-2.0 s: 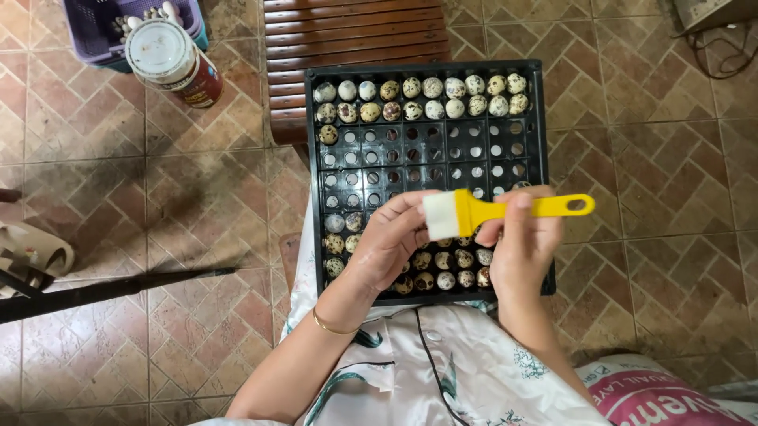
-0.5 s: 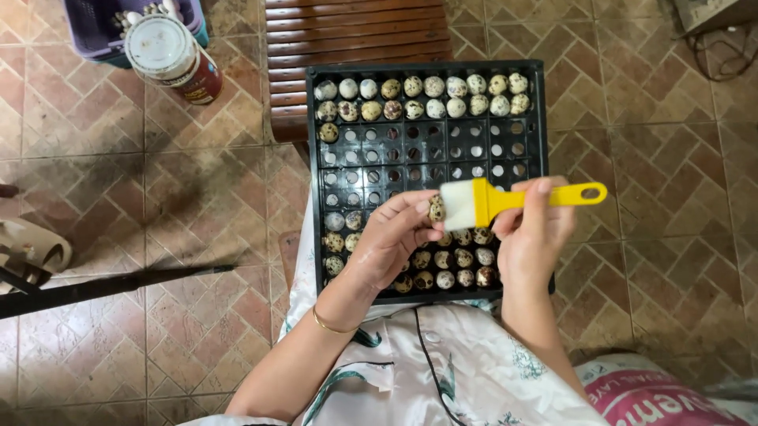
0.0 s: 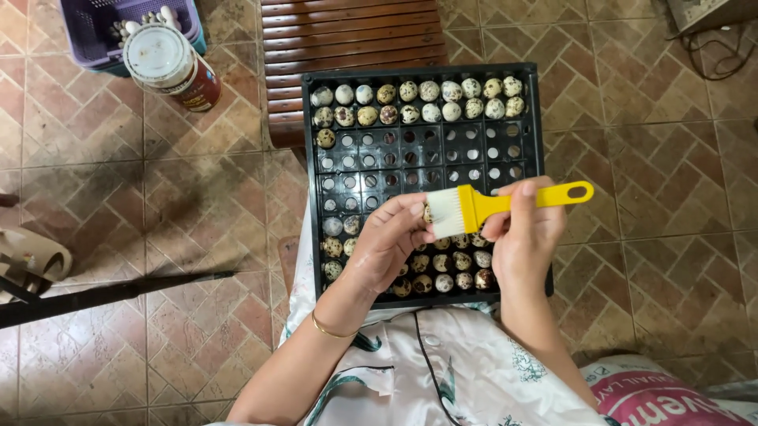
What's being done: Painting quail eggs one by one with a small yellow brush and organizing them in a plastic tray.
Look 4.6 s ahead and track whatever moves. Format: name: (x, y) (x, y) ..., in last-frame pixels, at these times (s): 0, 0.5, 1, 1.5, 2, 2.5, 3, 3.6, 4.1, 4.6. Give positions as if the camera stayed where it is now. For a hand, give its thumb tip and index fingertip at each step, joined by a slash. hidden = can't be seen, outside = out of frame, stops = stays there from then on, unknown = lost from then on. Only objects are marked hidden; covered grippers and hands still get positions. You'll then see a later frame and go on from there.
left hand: (419, 209)/(434, 196) (422, 208)/(438, 195) (423, 208)/(439, 195) (425, 209)/(438, 194) (433, 216)/(445, 202) (423, 207)/(437, 195) stops
right hand: (537, 180)/(509, 192) (538, 176)/(513, 188) (545, 173)/(518, 183) (540, 180)/(518, 192) (547, 177)/(517, 186) (535, 177)/(513, 187) (535, 176)/(506, 188) (546, 177)/(519, 188) (549, 180)/(527, 189) (535, 185)/(510, 195)

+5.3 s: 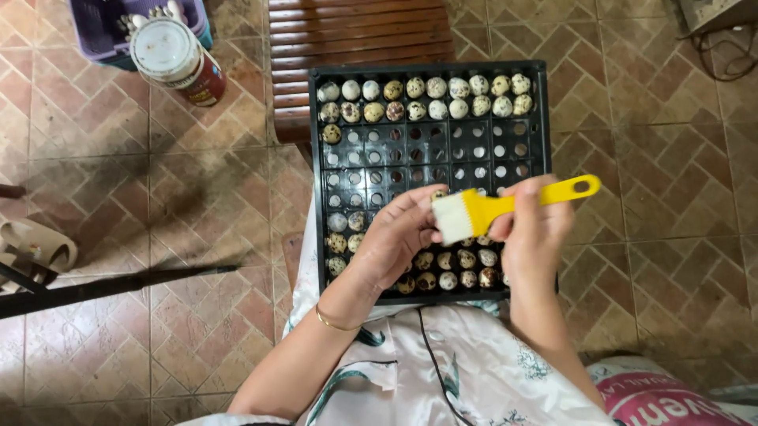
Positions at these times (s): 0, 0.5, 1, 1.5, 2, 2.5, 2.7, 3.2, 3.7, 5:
yellow brush with white bristles: (512, 204) (522, 203) (516, 208) (535, 200) (524, 207) (523, 207) (512, 208) (534, 207) (526, 199) (523, 198)
right hand: (538, 181)/(510, 193) (550, 188)/(519, 196) (549, 195)/(517, 198) (557, 186)/(529, 190) (512, 206)/(516, 199) (544, 191)/(511, 193) (537, 193)/(507, 199) (564, 191)/(527, 197) (559, 185)/(523, 192) (555, 177)/(521, 189)

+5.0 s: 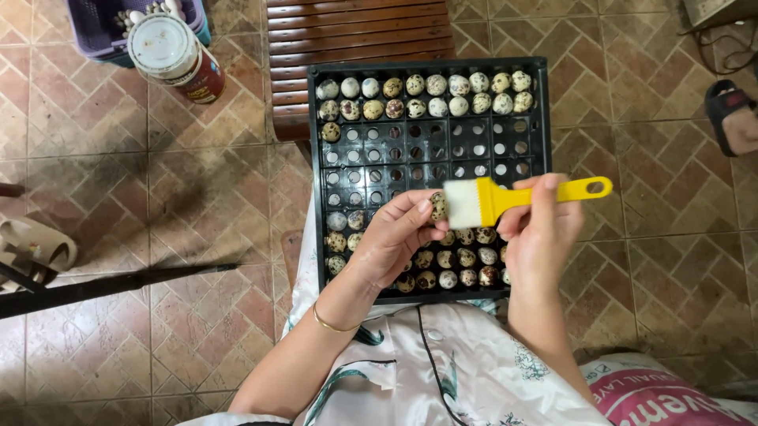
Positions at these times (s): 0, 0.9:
yellow brush with white bristles: (523, 196) (508, 206)
right hand: (556, 175)/(522, 187) (538, 182)/(509, 196)

